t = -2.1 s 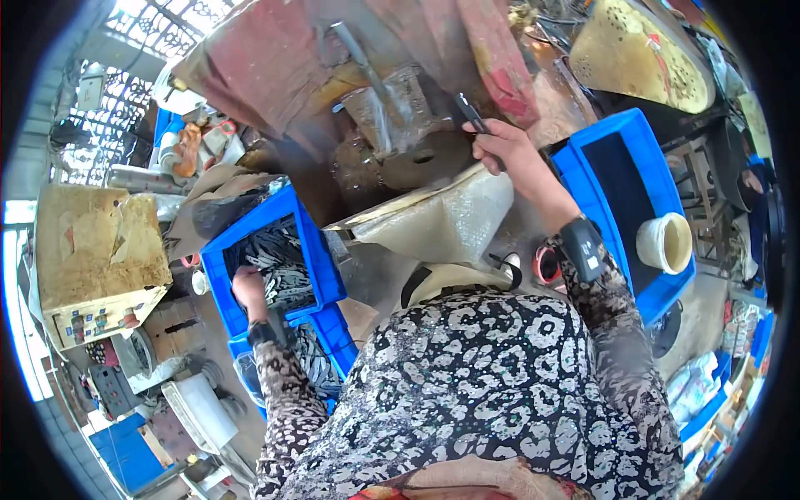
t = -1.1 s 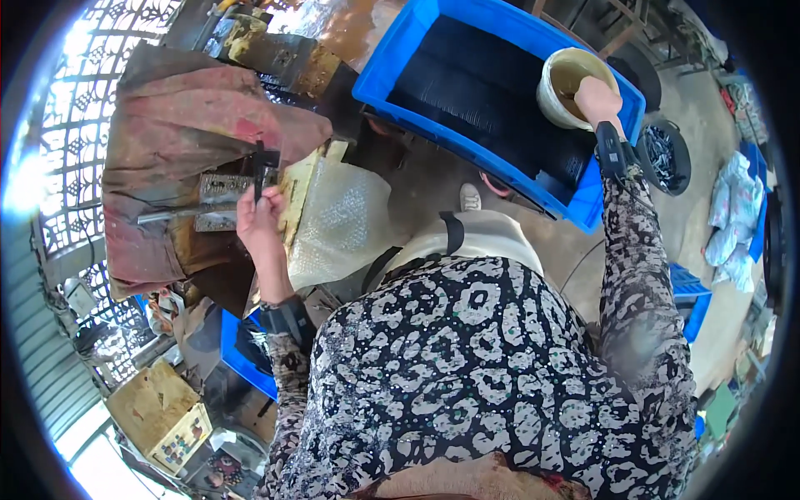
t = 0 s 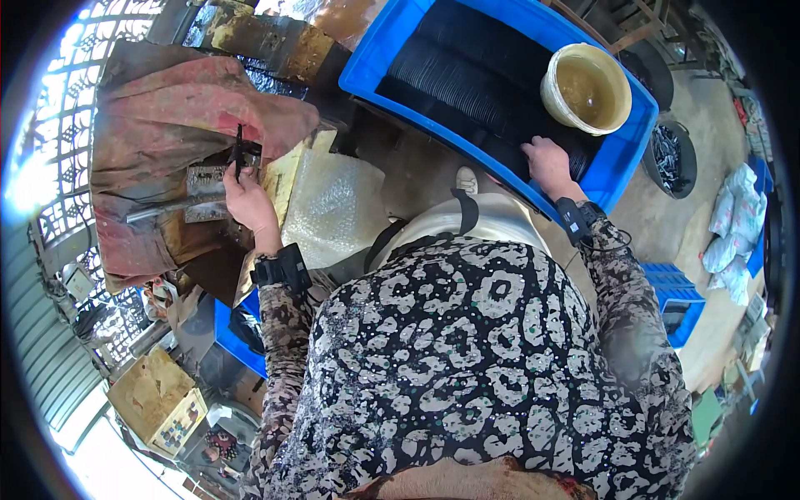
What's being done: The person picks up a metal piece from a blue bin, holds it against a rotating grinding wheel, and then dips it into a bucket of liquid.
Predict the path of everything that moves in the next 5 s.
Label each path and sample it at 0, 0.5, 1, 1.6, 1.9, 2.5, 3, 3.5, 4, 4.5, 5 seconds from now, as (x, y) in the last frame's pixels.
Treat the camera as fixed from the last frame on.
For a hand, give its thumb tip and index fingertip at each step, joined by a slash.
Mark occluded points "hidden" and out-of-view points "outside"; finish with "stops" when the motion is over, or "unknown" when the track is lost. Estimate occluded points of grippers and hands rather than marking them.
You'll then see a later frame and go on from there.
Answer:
dark flat metal strip: (239, 152) (241, 152) (242, 152) (241, 150) (240, 152) (237, 156) (203, 154) (275, 149) (270, 136) (287, 140) hidden
left hand: (243, 174)/(236, 164) (245, 174)/(237, 164) (245, 174)/(238, 164) (245, 173)/(238, 162) (244, 174)/(237, 163) (242, 178)/(234, 169) (220, 172)/(224, 166) (278, 184)/(271, 169) (277, 181)/(270, 144) (286, 174)/(297, 158) (292, 174)/(304, 160)
right hand: (532, 157)/(526, 150) (532, 162)/(523, 153) (530, 160)/(523, 152) (543, 162)/(542, 156) (539, 168)/(540, 164) (526, 156)/(529, 152) (454, 140)/(456, 139) outside (157, 7)/outside (150, 12)/outside (154, 7)/outside

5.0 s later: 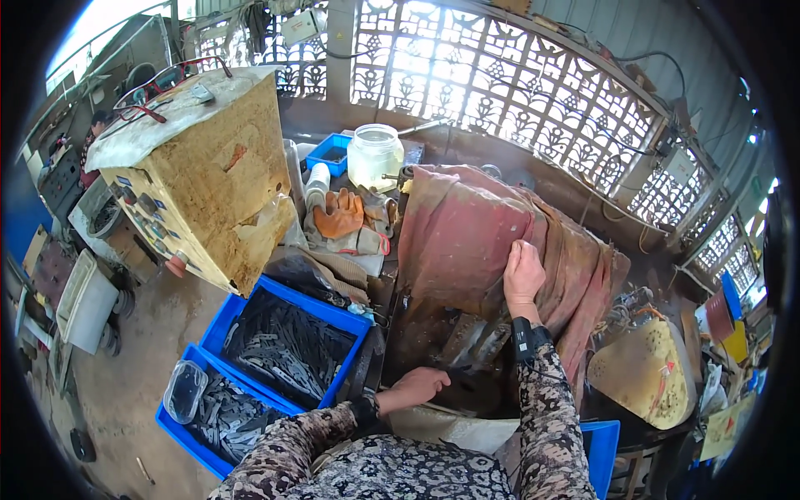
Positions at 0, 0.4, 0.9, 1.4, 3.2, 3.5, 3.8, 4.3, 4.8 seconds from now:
dark flat metal strip: hidden hidden hidden hidden (459, 351) (453, 362) (455, 362) (453, 364) (467, 378)
dark flat metal strip: hidden hidden hidden hidden (516, 365) (505, 367) (501, 368) (497, 368) (505, 377)
left hand: (436, 385)/(446, 383) (443, 392)/(451, 389) (444, 392)/(452, 388) (439, 399)/(452, 392) (435, 353)/(448, 342) (428, 358)/(443, 353) (428, 359)/(444, 355) (426, 361)/(442, 357) (433, 395)/(447, 387)
right hand: (516, 245)/(519, 243) (522, 249)/(523, 250) (525, 249)/(526, 252) (523, 307)/(523, 305) (512, 372)/(514, 372) (504, 375)/(506, 375) (502, 376)/(505, 374) (500, 376)/(503, 373) (505, 383)/(508, 380)

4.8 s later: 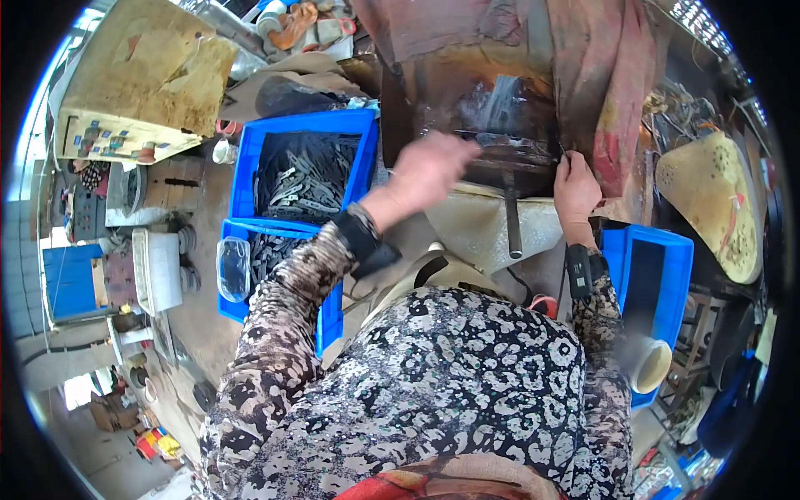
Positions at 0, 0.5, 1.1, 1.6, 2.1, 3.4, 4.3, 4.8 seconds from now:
dark flat metal strip: (561, 147) (562, 144) (562, 151) (554, 150) (527, 127) (505, 105) (396, 206) (388, 216)
hinged metal clamp with lever handle: (506, 164) (505, 154) (518, 91) (501, 94) (254, 226) stops
left hand: (457, 169)/(475, 155) (507, 226)/(524, 218) (527, 38)/(510, 12) (505, 36)/(488, 11) (261, 175)/(259, 172) (512, 116)/(513, 104) (404, 211)/(403, 221) (391, 220)/(388, 229)
right hand: (563, 156)/(567, 153) (565, 156)/(569, 153) (564, 160)/(568, 156) (558, 161)/(563, 157) (519, 135)/(530, 133) (509, 122)/(503, 107) (547, 276)/(548, 279) (565, 261)/(566, 259)

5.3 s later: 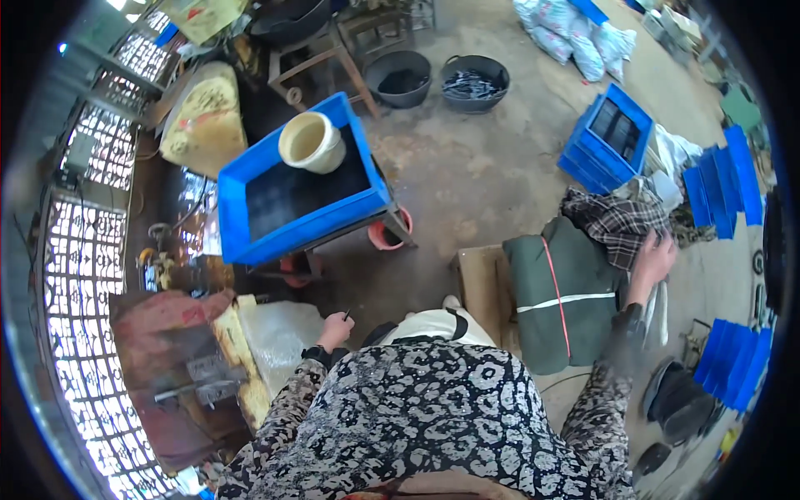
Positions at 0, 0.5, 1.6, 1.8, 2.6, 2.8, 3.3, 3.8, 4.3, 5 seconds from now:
dark flat metal strip: (346, 315) (362, 303) hidden hidden (534, 231) (534, 227) (514, 212) (505, 195) (488, 175) hidden
left hand: (350, 321)/(349, 327) (363, 308)/(358, 313) (485, 253)/(483, 247) (492, 258)/(487, 254) (535, 232)/(545, 234) (532, 229)/(546, 229) (474, 187)/(482, 184) (446, 174)/(451, 173) (422, 168)/(424, 166) (403, 197)/(402, 198)
right hand: (651, 231)/(662, 232) (645, 263)/(650, 276) (443, 484)/(429, 490) (446, 496)/outside (526, 249)/(530, 254) (519, 234)/(526, 242) (505, 227)/(508, 232) (500, 211)/(505, 215) (488, 191)/(491, 192) (467, 207)/(471, 211)

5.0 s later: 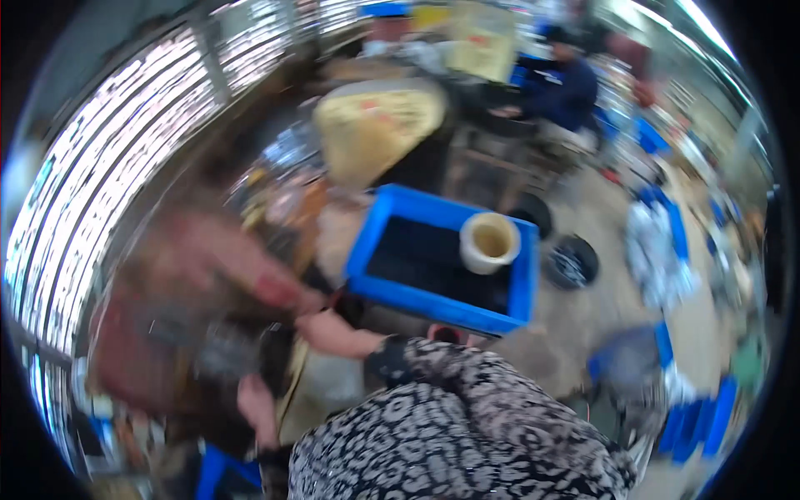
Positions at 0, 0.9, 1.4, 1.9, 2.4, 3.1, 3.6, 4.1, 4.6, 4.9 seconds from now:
dark flat metal strip: hidden (171, 400) (146, 432) (117, 436) (115, 414) hidden hidden hidden (101, 372) (100, 359)
left hand: (257, 380)/(258, 381) (339, 448)/(330, 443) (346, 436)/(340, 435) (333, 447)/(334, 447) outside outside outside outside outside outside
right hand: (304, 332)/(309, 331) (180, 422)/(170, 398) (148, 447)/(135, 429) (122, 453)/(113, 423) (121, 435)/(114, 408) (114, 398)/(112, 366) unknown

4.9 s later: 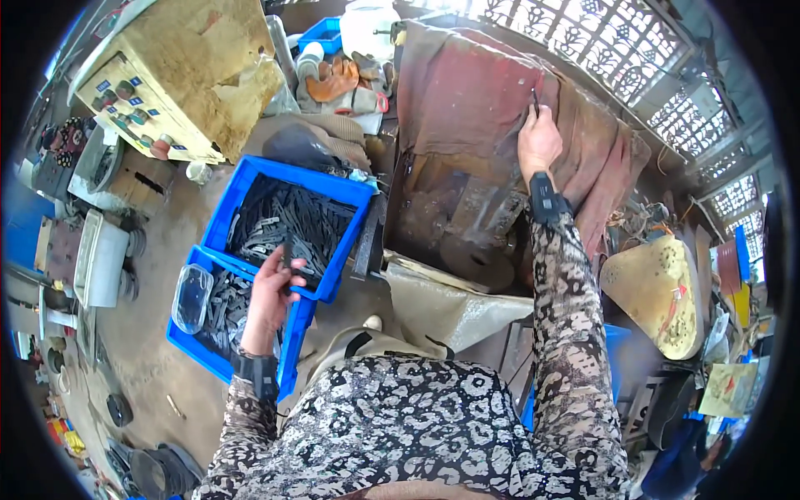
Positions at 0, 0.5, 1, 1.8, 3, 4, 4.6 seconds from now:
dark flat metal strip: hidden hidden hidden (509, 269) (527, 303) (516, 307) (512, 308)
dark flat metal strip: (535, 104) (513, 197) (477, 298) (534, 257) (533, 305) (521, 309) (517, 310)
dark flat metal strip: (288, 254) hidden hidden (487, 237) (465, 220) (479, 229) (479, 233)
hinged metal clamp with lever handle: (485, 212) (499, 247) (481, 255) (507, 263) stops
left hand: (283, 264)/(284, 247) (441, 222)/(455, 210) (436, 228)/(435, 230) (484, 254)/(472, 252) (444, 217)/(461, 216) (454, 224)/(476, 227) (454, 228)/(475, 229)
right hand: (531, 109)/(536, 109) (521, 278)/(522, 269) (486, 297)/(486, 289) (520, 254)/(521, 246) (522, 307)/(518, 301) (512, 312)/(508, 307) (507, 314)/(502, 309)

